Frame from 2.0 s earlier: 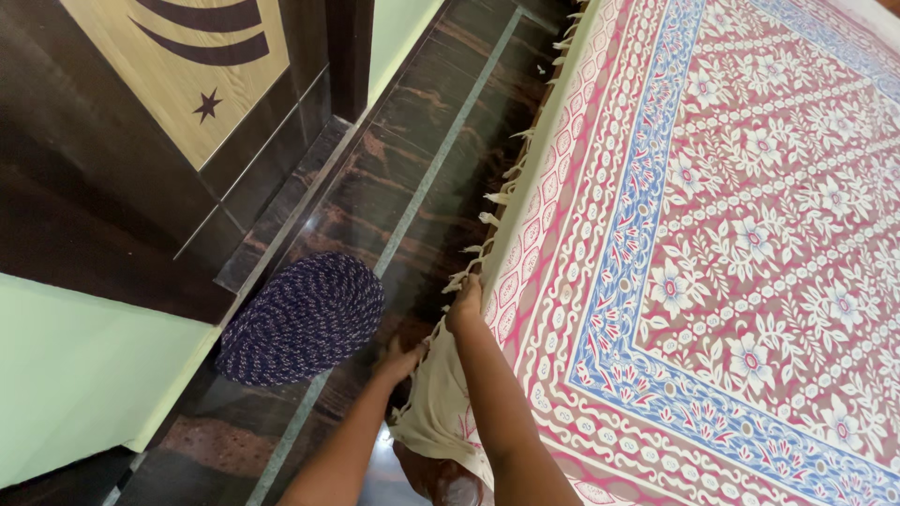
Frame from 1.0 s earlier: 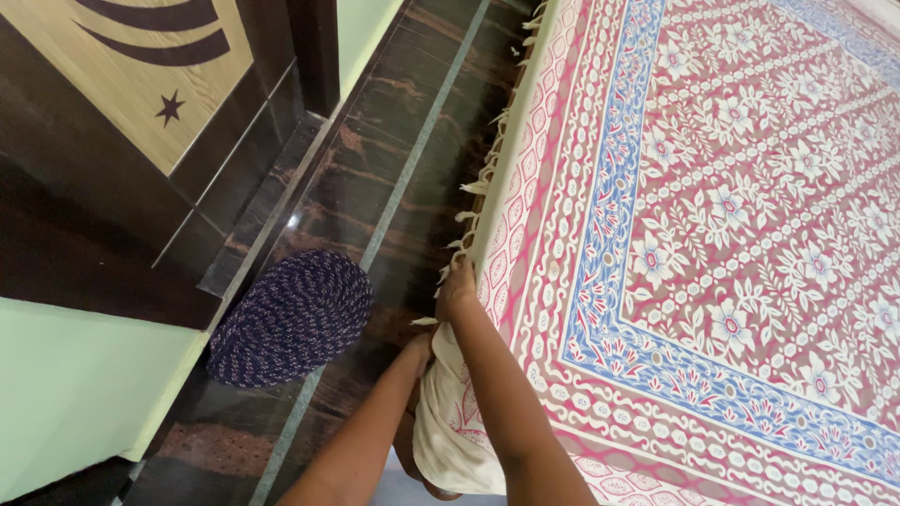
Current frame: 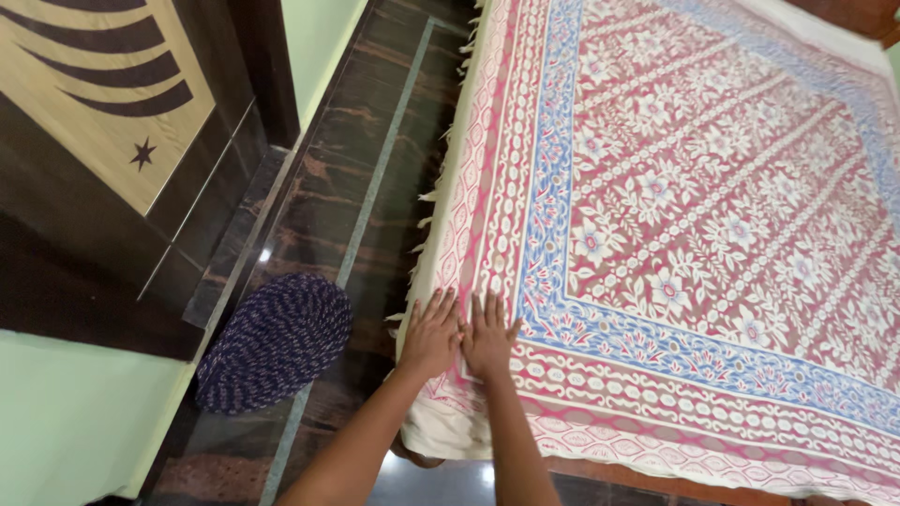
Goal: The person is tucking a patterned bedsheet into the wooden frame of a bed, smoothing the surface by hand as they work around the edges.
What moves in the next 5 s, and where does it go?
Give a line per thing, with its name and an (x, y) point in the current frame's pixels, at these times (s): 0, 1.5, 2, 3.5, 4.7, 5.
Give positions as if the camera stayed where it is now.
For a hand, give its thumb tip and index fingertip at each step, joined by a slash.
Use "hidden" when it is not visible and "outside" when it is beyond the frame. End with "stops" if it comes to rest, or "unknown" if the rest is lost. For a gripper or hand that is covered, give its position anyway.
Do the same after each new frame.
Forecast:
pink and blue floral patterned bedsheet: (696, 176) (722, 204) (719, 209) (731, 207) (738, 219) (735, 209)
left hand: (463, 332)/(458, 298) (458, 411)/(454, 357) (460, 414)/(455, 363) (452, 423)/(448, 410) (463, 481)/(486, 437) (488, 426)/(499, 409)
right hand: (463, 320)/(475, 293) (463, 377)/(483, 344) (468, 382)/(485, 350) (453, 451)/(471, 405) (530, 448)/(539, 420) (527, 443)/(525, 408)

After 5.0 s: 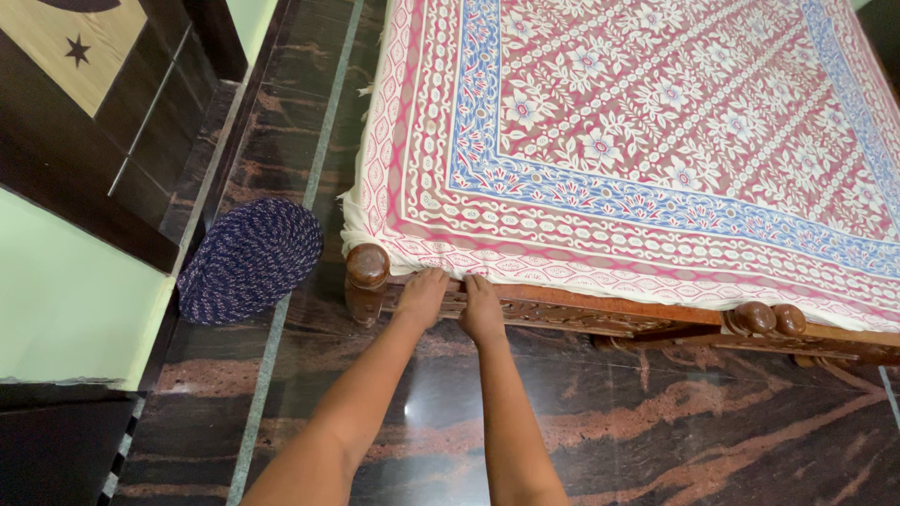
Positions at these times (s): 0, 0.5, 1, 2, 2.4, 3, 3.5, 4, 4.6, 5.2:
left hand: (434, 296)/(443, 281) (437, 299)/(436, 293) (437, 298)/(436, 293) (464, 350)/(490, 303) (570, 400)/(616, 355) outside outside outside outside outside
right hand: (471, 308)/(466, 278) (458, 319)/(458, 283) (448, 325)/(456, 284) (563, 392)/(583, 349) (708, 479)/(739, 437) outside outside outside outside outside

